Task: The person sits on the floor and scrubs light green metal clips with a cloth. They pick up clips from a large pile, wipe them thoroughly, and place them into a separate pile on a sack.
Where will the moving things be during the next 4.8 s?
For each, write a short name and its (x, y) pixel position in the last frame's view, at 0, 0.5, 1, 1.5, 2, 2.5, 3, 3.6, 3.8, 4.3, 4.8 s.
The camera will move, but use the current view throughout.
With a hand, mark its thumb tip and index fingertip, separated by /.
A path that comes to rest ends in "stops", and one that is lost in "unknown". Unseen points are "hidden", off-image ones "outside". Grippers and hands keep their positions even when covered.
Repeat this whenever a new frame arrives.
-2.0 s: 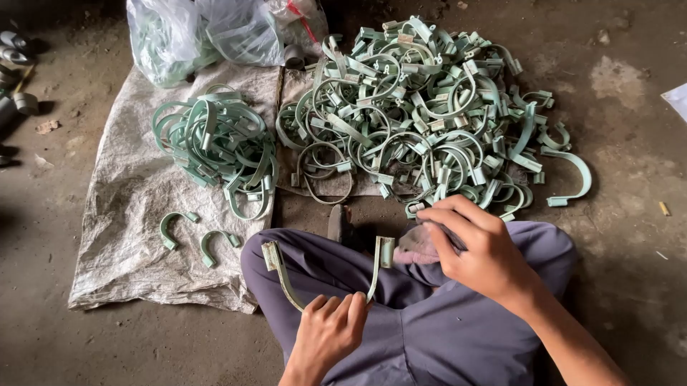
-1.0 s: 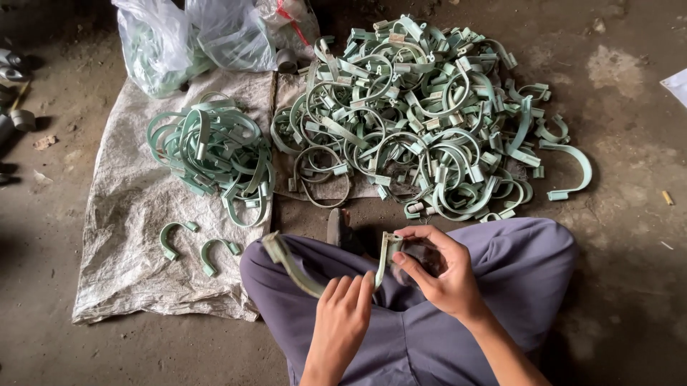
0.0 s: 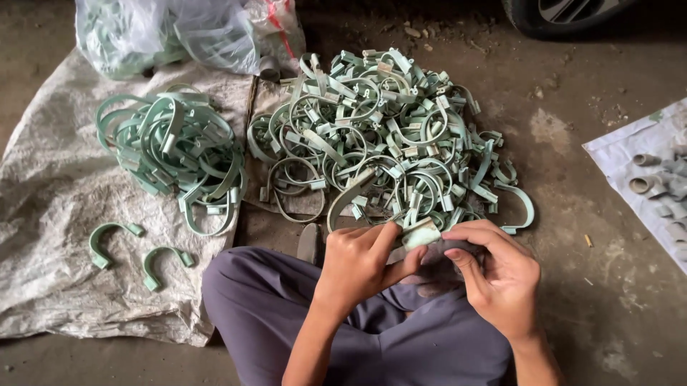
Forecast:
light green U-shaped clip: (346, 234) (381, 262) (370, 239) (355, 250) (348, 247) (349, 244) (350, 249) (358, 251) (374, 241) (333, 203) (320, 236)
dirty pinkish cloth: (442, 266) (432, 290) (383, 298) (383, 312) (381, 321) (381, 316) (382, 317) (382, 308) (394, 301) (422, 269) (542, 332)
left hand: (422, 244)/(385, 251) (393, 293)/(369, 265) (348, 216)/(374, 234) (358, 232)/(368, 250) (355, 224)/(365, 247) (363, 216)/(376, 236) (360, 225)/(363, 245) (365, 233)/(366, 248) (365, 210)/(373, 233) (337, 196)/(334, 191) (308, 183)/(309, 191)
right hand: (452, 243)/(446, 240) (425, 267)/(417, 264) (390, 251)/(380, 243) (371, 258)/(365, 254) (364, 256)/(357, 243) (362, 244)/(359, 240) (358, 260)/(353, 253) (370, 260)/(368, 258) (408, 244)/(400, 241) (510, 227)/(509, 217) (626, 279)/(618, 273)

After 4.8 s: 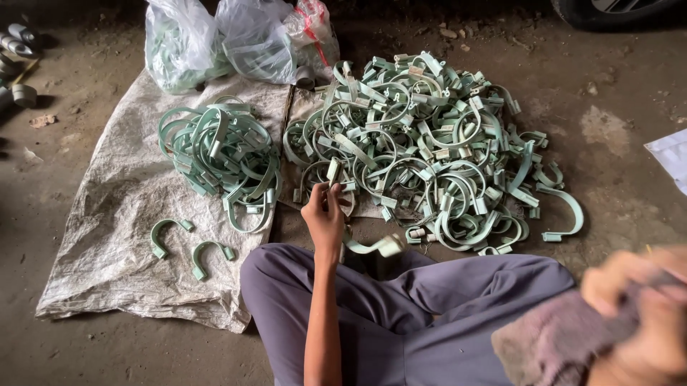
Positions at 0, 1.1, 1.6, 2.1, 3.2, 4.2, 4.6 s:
light green U-shaped clip: (346, 236) (377, 248) (358, 257) (365, 248) (388, 230) (390, 264) (388, 270)
dirty pinkish cloth: (564, 338) hidden (402, 279) (385, 284) hidden (469, 267) (466, 276)
left hand: (335, 185)/(336, 193) (388, 210)/(398, 224) (393, 209)/(397, 221) (382, 209)/(391, 208) (378, 217)/(390, 232) (384, 213)/(389, 230) (384, 215)/(389, 232)
right hand: (656, 286)/(650, 280) (402, 205)/(391, 205) (385, 262)/(387, 245) (369, 238)/(373, 238) (396, 212)/(396, 206) (417, 192)/(414, 189) (408, 192)/(404, 185)

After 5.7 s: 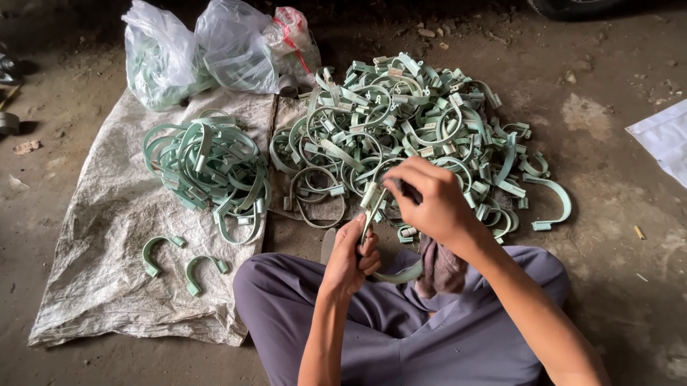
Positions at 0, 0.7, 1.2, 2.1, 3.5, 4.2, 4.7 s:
light green U-shaped clip: (368, 268) (370, 267) (351, 222) (374, 225) (351, 244) (362, 248) (359, 250)
dirty pinkish cloth: (441, 263) (427, 270) (427, 222) (397, 223) (427, 231) (436, 227) (413, 225)
left hand: (364, 214)/(370, 234) (363, 214)/(371, 228) (355, 221)/(363, 228) (377, 234)/(385, 242) (378, 222)/(375, 212) (395, 230)/(393, 220) (393, 229)/(389, 221)
right hand: (387, 183)/(383, 181) (377, 204)/(372, 201) (442, 162)/(440, 161) (383, 207)/(380, 198) (411, 191)/(407, 188) (406, 179)/(400, 176) (402, 196)/(396, 195)

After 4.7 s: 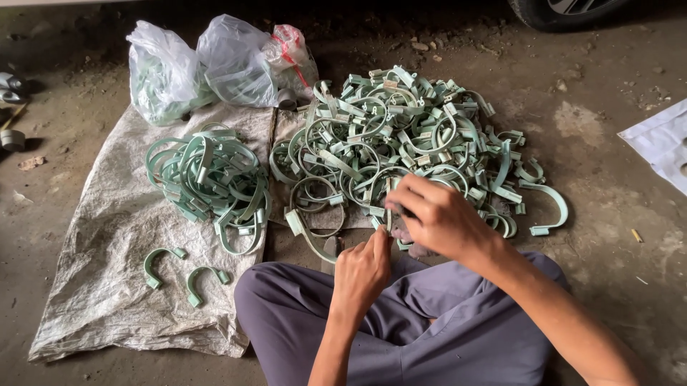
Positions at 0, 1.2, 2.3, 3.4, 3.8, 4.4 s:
light green U-shaped clip: (356, 259) (350, 259) (388, 211) (370, 221) (372, 224) (366, 225)
dirty pinkish cloth: (408, 234) (414, 263) (420, 231) (399, 270) (387, 266) (389, 272)
left hand: (389, 238)/(385, 230) (381, 237)/(376, 230) (400, 248)/(414, 257) (367, 224)/(377, 239) (366, 227)/(374, 242) (357, 236)/(371, 238)
right hand: (397, 206)/(391, 205) (392, 223)/(385, 223) (406, 213)/(405, 206) (375, 243)/(372, 239) (367, 250)/(365, 248) (372, 256)/(362, 256)

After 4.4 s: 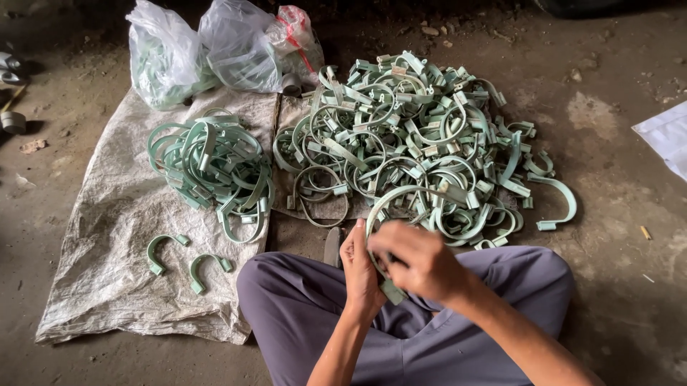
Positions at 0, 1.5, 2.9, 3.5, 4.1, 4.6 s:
light green U-shaped clip: (371, 217) (374, 221) (392, 210) (401, 229) (395, 222) (393, 227)
dirty pinkish cloth: (395, 266) (409, 246) hidden (427, 260) (416, 272) (420, 283)
left hand: (362, 227)/(376, 230) (353, 222)/(379, 234) (381, 235)/(393, 227) (400, 262)/(399, 216) (390, 233)/(394, 243) (377, 229)/(391, 231)
right hand: (378, 249)/(368, 249) (397, 200)/(400, 199) (397, 231)/(393, 229) (414, 224)/(413, 212) (402, 251)/(399, 242) (400, 248)/(393, 250)

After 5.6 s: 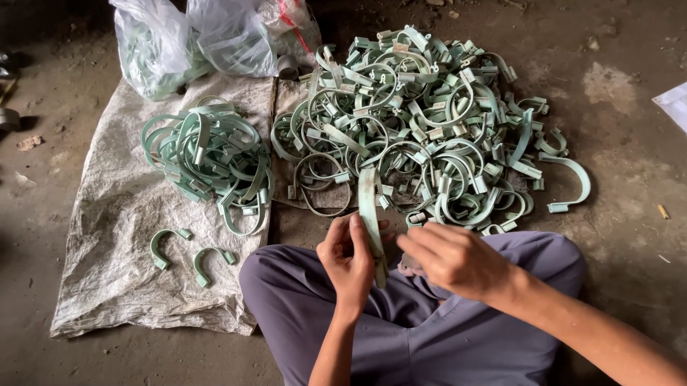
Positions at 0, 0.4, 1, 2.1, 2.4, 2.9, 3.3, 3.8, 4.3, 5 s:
light green U-shaped clip: (369, 217) (362, 205) (286, 198) (274, 188) (301, 188) (336, 189) (373, 191) (402, 195) (401, 190) (413, 193)
dirty pinkish cloth: (416, 268) (415, 269) (359, 278) (312, 257) (317, 265) (379, 257) (389, 253) (416, 290) (410, 271) (435, 248)
left hand: (355, 217)/(370, 217) (349, 217)/(362, 222) (292, 211)/(296, 213) (271, 237)/(283, 228) (291, 247)/(311, 232) (330, 248)/(330, 244) (343, 253)/(350, 252) (374, 242)/(371, 246) (374, 243)/(371, 241) (384, 243)/(381, 245)
right hand: (417, 244)/(402, 247) (386, 255)/(381, 245) (328, 243)/(327, 222) (311, 227)/(312, 217) (308, 244)/(299, 226) (355, 224)/(342, 218) (380, 212)/(378, 200) (387, 250)/(386, 242) (396, 236)/(397, 244) (415, 200)/(431, 204)

